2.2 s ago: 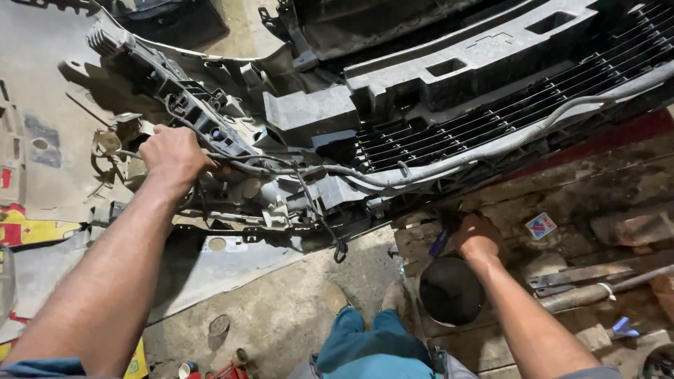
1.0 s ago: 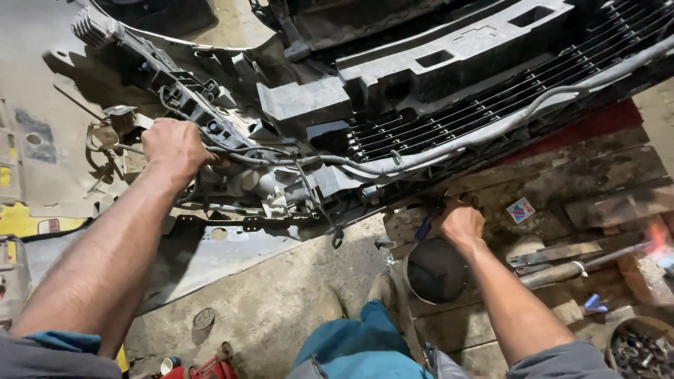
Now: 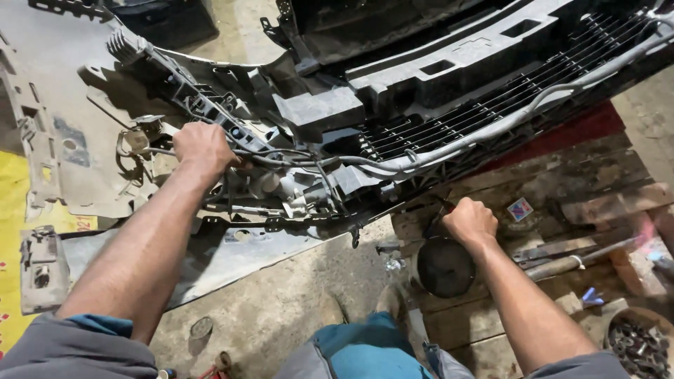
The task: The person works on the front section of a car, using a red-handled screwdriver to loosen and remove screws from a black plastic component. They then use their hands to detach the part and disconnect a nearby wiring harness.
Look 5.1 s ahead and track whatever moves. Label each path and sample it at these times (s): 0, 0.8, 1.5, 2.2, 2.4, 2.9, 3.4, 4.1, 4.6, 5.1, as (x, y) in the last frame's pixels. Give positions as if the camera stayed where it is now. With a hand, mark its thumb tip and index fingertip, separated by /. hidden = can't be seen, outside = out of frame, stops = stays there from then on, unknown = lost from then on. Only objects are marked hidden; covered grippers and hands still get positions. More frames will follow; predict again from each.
red-handled pliers: (448, 204) (445, 202) (444, 199) (444, 199) (444, 198) (444, 200) (442, 197) (451, 192) (454, 192) (449, 183)
left hand: (223, 157)/(208, 147) (231, 151)/(202, 137) (217, 145)/(205, 136) (223, 150)/(206, 139) (237, 154)/(210, 138) (223, 153)/(205, 140) (224, 157)/(207, 145) (223, 162)/(214, 162) (220, 158)/(212, 156) (224, 151)/(212, 148)
right hand: (459, 217)/(459, 218) (454, 211)/(462, 213) (455, 211)/(465, 211) (459, 213)/(463, 212) (460, 209)/(463, 210) (459, 212)/(464, 212) (454, 209)/(458, 210) (460, 204)/(471, 204) (463, 202)/(473, 203) (459, 184)/(468, 185)

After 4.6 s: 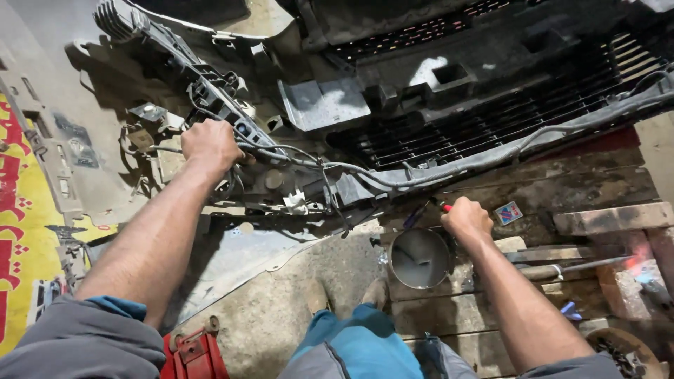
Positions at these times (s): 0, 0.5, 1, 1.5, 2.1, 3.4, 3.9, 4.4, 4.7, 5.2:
left hand: (231, 151)/(221, 145) (238, 150)/(224, 142) (229, 150)/(223, 141) (225, 152)/(212, 139) (240, 156)/(215, 130) (229, 144)/(207, 124) (235, 154)/(210, 131) (226, 140)/(210, 123) (227, 144)/(210, 128) (234, 148)/(214, 133)
right hand: (450, 217)/(457, 216) (450, 201)/(458, 200) (457, 224)/(459, 221) (463, 217)/(464, 220) (272, 207)/(273, 199) (270, 199)/(257, 187) (278, 193)/(263, 183) (278, 194)/(263, 184) (280, 202)/(265, 184) (281, 203)/(261, 182)

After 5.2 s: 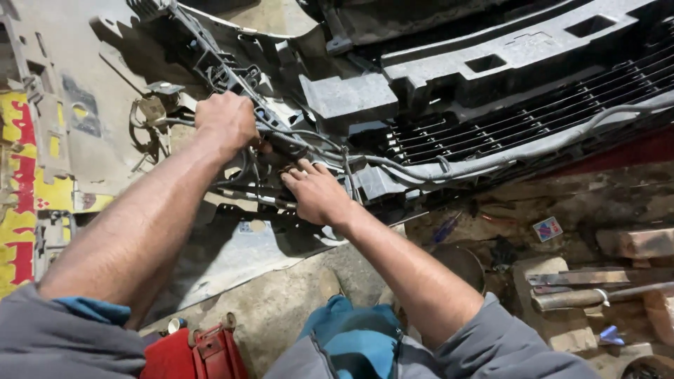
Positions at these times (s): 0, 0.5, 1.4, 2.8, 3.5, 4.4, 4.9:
blue-handled screwdriver: (448, 227) (448, 227) (420, 222) (310, 161) (313, 175) (299, 165) hidden
left hand: (257, 140)/(238, 126) (272, 146)/(240, 124) (266, 141)/(240, 123) (259, 141)/(239, 120) stops
right hand: (304, 202)/(283, 179) (298, 202)/(288, 180) (427, 248)/(433, 252) (302, 170)/(301, 164) (311, 159)/(307, 163) (297, 171)/(300, 172) (285, 163)/(293, 160)

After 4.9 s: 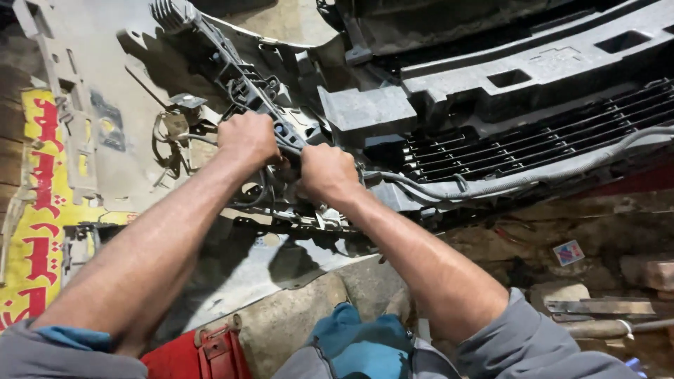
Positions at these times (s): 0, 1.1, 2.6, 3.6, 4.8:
left hand: (275, 152)/(260, 139) (263, 149)/(262, 153) (266, 141)/(259, 140) (279, 154)/(258, 139) (281, 160)/(260, 138)
right hand: (301, 181)/(309, 177) (306, 171)/(316, 176) (350, 239)/(346, 224) (348, 236)/(349, 221) (350, 238)/(350, 229)

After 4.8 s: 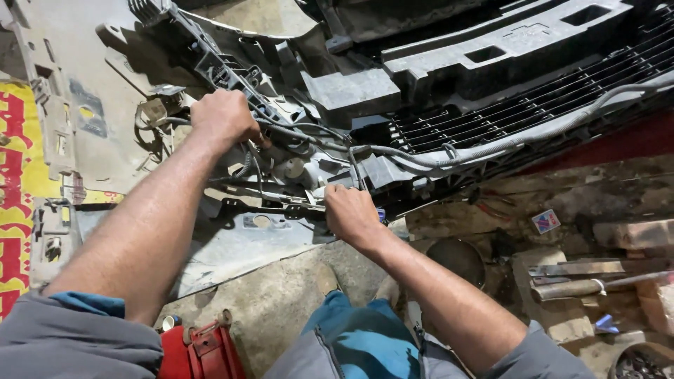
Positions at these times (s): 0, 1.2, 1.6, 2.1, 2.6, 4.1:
blue-handled screwdriver: (376, 214) hidden hidden hidden hidden (480, 166)
right hand: (336, 211)/(336, 202) (307, 173)/(308, 170) (315, 176)/(312, 172) (314, 177)/(309, 172) (309, 185)/(310, 177) (513, 137)/(515, 148)

